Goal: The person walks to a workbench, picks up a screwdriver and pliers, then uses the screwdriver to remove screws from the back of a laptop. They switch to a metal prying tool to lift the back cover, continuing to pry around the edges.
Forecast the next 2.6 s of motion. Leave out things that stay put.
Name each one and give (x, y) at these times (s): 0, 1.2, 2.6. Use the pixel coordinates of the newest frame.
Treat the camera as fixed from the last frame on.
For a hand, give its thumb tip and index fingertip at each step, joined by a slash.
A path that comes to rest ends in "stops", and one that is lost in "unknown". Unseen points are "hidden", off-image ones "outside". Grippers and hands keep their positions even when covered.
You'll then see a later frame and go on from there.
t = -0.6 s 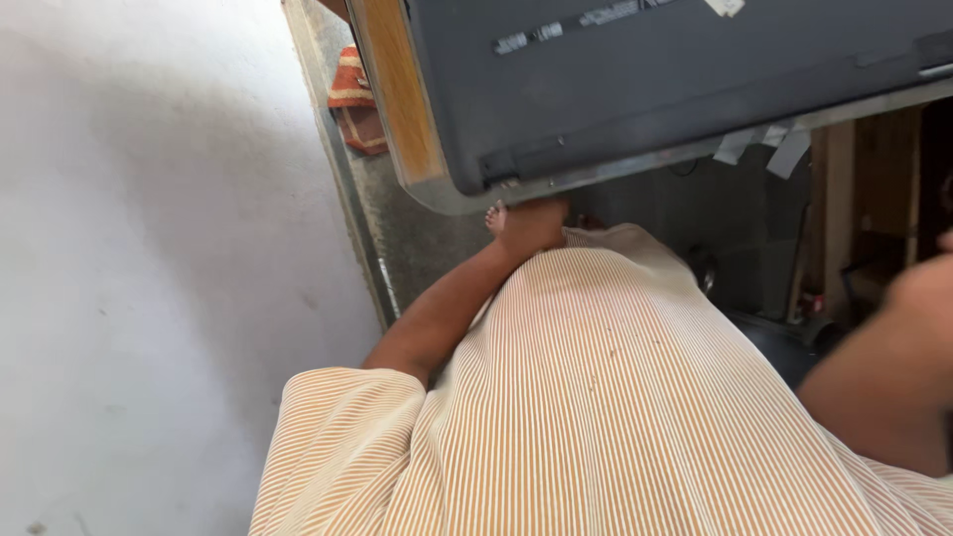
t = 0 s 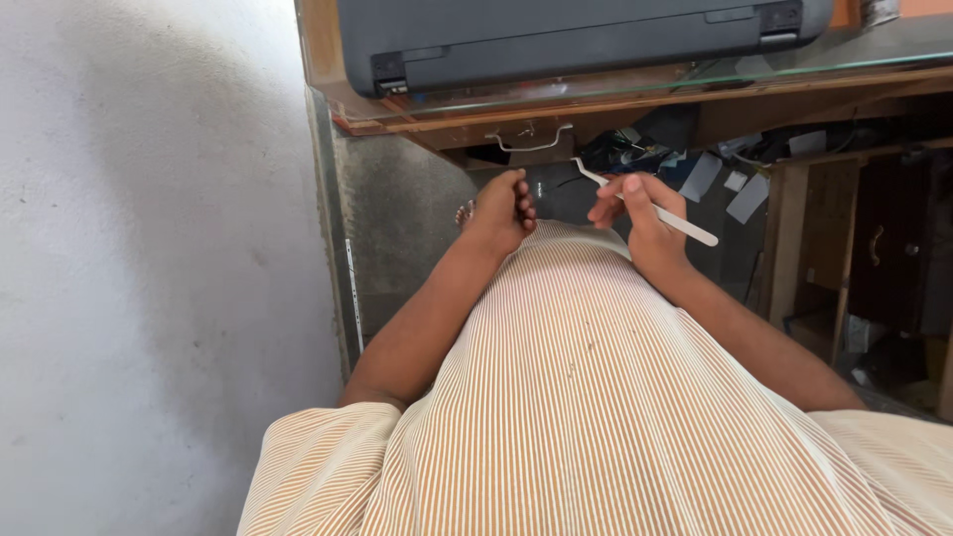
curved metal tweezers: (648, 207) (689, 236) outside
left hand: (522, 167)/(522, 187) (583, 75)/(579, 72) (591, 163)/(582, 166)
right hand: (634, 180)/(605, 194) (669, 211)/(640, 222) outside

